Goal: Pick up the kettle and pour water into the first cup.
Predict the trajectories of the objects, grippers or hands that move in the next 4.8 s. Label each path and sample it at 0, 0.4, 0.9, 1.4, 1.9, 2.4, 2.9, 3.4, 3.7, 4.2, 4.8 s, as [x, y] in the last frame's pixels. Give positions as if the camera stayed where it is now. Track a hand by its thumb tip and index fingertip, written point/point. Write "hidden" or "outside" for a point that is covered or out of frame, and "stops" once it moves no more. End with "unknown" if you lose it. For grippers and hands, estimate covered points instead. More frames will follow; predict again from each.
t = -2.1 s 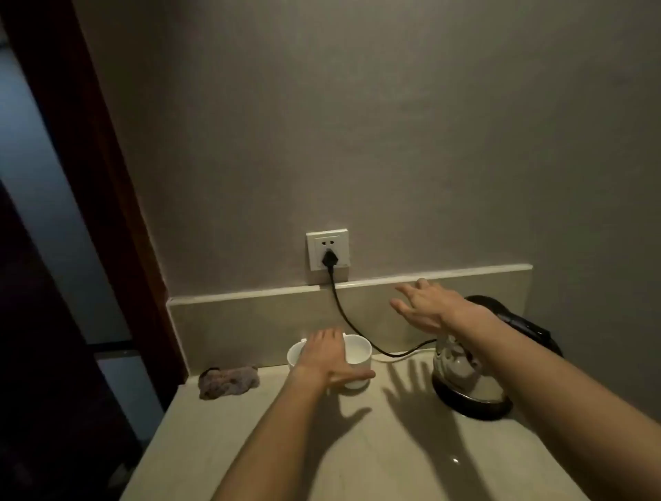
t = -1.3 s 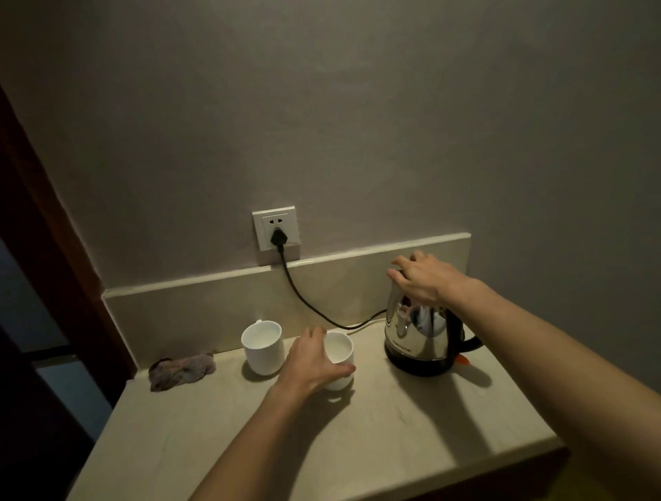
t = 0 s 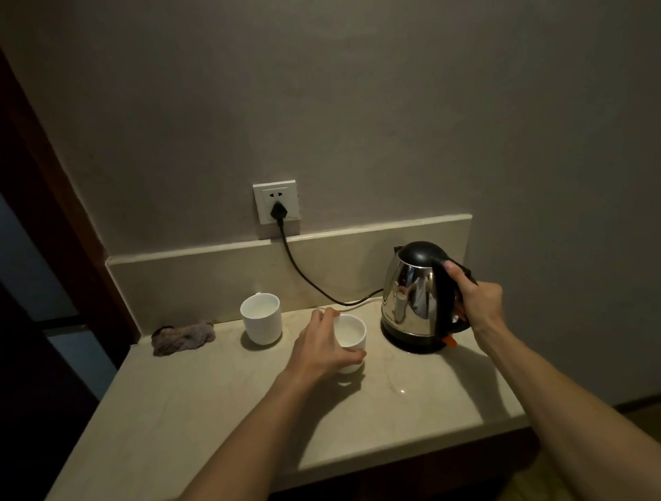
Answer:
steel electric kettle: [419, 295] [406, 295] [386, 341] [382, 346] [386, 342] [383, 335] [381, 330] [381, 329] [379, 328] stops
white cup: [348, 343] [318, 350] [305, 364] stops
left hand: [367, 351]/[341, 314] [332, 360]/[314, 323] [320, 376]/[302, 331] stops
right hand: [446, 267]/[449, 290] [435, 252]/[445, 280] [389, 276]/[418, 299] [364, 283]/[397, 294] [353, 283]/[387, 292] [347, 275]/[376, 285] [338, 275]/[370, 279] [338, 275]/[370, 279] [336, 275]/[367, 278] [334, 278]/[365, 278] [329, 278]/[360, 281]

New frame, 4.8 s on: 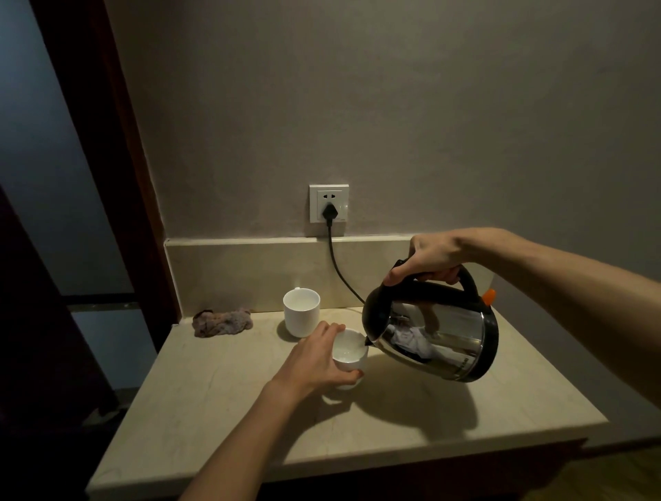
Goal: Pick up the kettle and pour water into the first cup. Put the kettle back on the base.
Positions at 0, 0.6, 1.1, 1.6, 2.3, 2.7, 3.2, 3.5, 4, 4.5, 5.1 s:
steel electric kettle: [430, 327] [429, 326] [428, 326] [428, 324] [429, 326] [429, 326] [434, 339] [430, 327] [443, 290] [457, 301] [462, 305]
right hand: [388, 279]/[417, 284] [385, 277]/[414, 283] [382, 278]/[413, 281] [380, 278]/[409, 282] [383, 276]/[413, 282] [383, 276]/[411, 282] [408, 280]/[437, 297] [441, 263]/[468, 286] [472, 245]/[491, 275] [488, 264]/[496, 292] [500, 277]/[499, 306]

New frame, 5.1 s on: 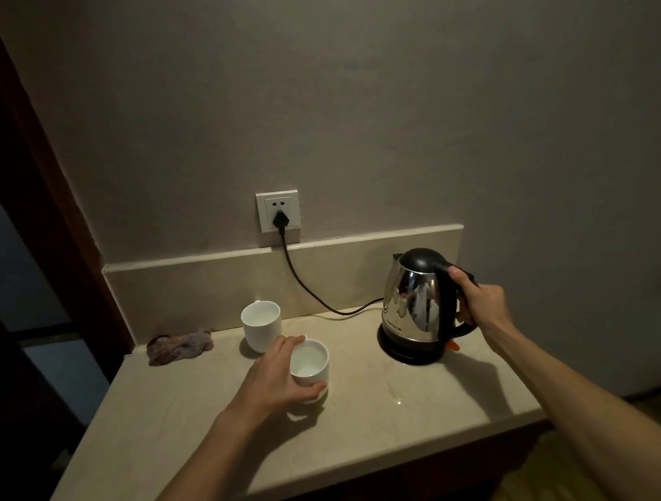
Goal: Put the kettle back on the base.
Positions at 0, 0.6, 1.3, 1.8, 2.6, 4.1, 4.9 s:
white cup: [309, 369] [308, 369] [309, 369] [309, 369] [316, 342] [319, 316] [319, 316]
white cup: [261, 325] [261, 325] [261, 325] [261, 325] [261, 325] [264, 326] [277, 341]
left hand: [326, 382]/[306, 334] [326, 383]/[306, 336] [325, 383]/[307, 336] [325, 383]/[306, 336] [332, 352]/[314, 314] [283, 327]/[259, 296] [290, 353]/[271, 316]
right hand: [451, 271]/[454, 300] [435, 271]/[436, 301] [454, 273]/[455, 302] [448, 284]/[448, 316] stops

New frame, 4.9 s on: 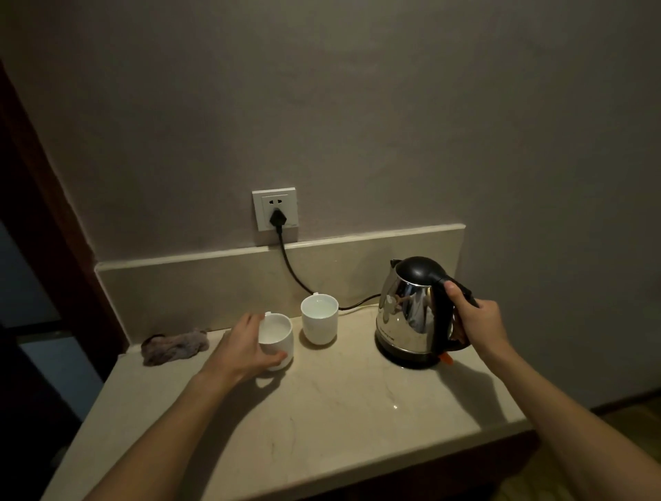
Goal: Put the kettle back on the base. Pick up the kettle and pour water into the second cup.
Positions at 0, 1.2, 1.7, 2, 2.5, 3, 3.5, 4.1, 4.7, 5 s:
steel electric kettle: [414, 310] [412, 307] [390, 315] [373, 344] [376, 354] [370, 349] [366, 344] [362, 338] [360, 334] [358, 332]
white cup: [274, 342] [313, 370] [290, 373] stops
left hand: [287, 354]/[268, 316] [327, 386]/[307, 338] [301, 390]/[287, 337] [299, 391]/[287, 338] [298, 392]/[287, 338] stops
right hand: [448, 286]/[450, 318] [449, 273]/[452, 303] [427, 253]/[458, 284] [388, 269]/[423, 298] [353, 288]/[382, 305] [339, 286]/[368, 300] [327, 284]/[361, 290] [315, 282]/[346, 285] [309, 283]/[340, 284] [305, 283]/[336, 283]

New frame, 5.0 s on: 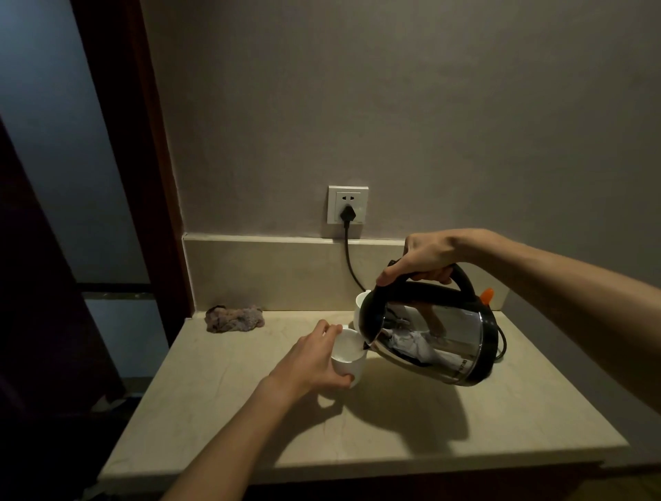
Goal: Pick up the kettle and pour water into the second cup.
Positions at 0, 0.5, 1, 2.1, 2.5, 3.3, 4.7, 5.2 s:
steel electric kettle: [428, 331] [426, 328] [424, 326] [421, 322] stops
right hand: [381, 277]/[411, 281] [376, 278]/[406, 280] [374, 279]/[404, 279] [367, 281]/[396, 278] [363, 281]/[393, 278] [362, 283]/[391, 277] [356, 283]/[384, 278] [359, 283]/[389, 279]

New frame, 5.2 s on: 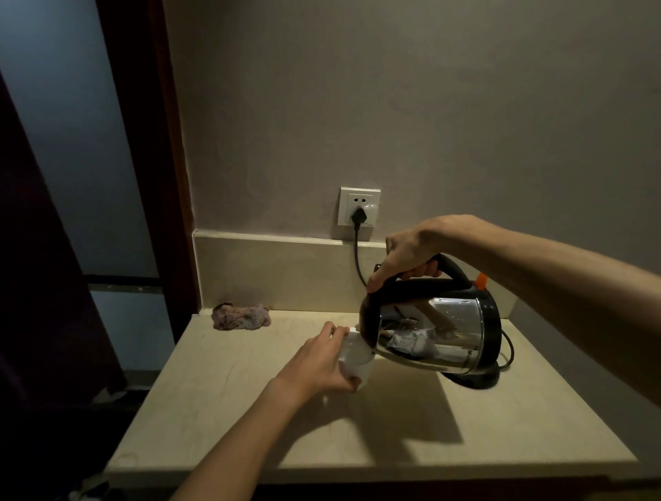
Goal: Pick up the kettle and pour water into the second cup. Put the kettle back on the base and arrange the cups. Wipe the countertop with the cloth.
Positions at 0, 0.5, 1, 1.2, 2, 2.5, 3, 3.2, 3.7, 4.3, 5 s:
steel electric kettle: [430, 324] [436, 333] [448, 347] [448, 329] [490, 326] [492, 331] [493, 331] [492, 330] [491, 328] [494, 330] [485, 338]
white cup: [355, 358] [356, 360] [355, 360] [355, 361] [358, 361] [358, 361] [354, 351] [349, 338] [342, 318] [340, 317] [337, 317]
left hand: [362, 383]/[350, 327] [362, 383]/[349, 326] [365, 381]/[350, 328] [365, 380]/[350, 328] [366, 380]/[355, 327] [366, 380]/[354, 326] [362, 368]/[349, 321] [356, 353]/[343, 309] [346, 334]/[336, 298] [344, 333]/[335, 297] [329, 295]/[309, 281]
right hand: [370, 286]/[400, 283] [382, 285]/[414, 286] [412, 283]/[441, 299] [449, 258]/[468, 287] [526, 298]/[520, 328] [533, 311]/[529, 341] [533, 313]/[525, 343] [531, 314]/[520, 343] [532, 313]/[522, 346] [532, 313]/[530, 343] [475, 270]/[473, 255]

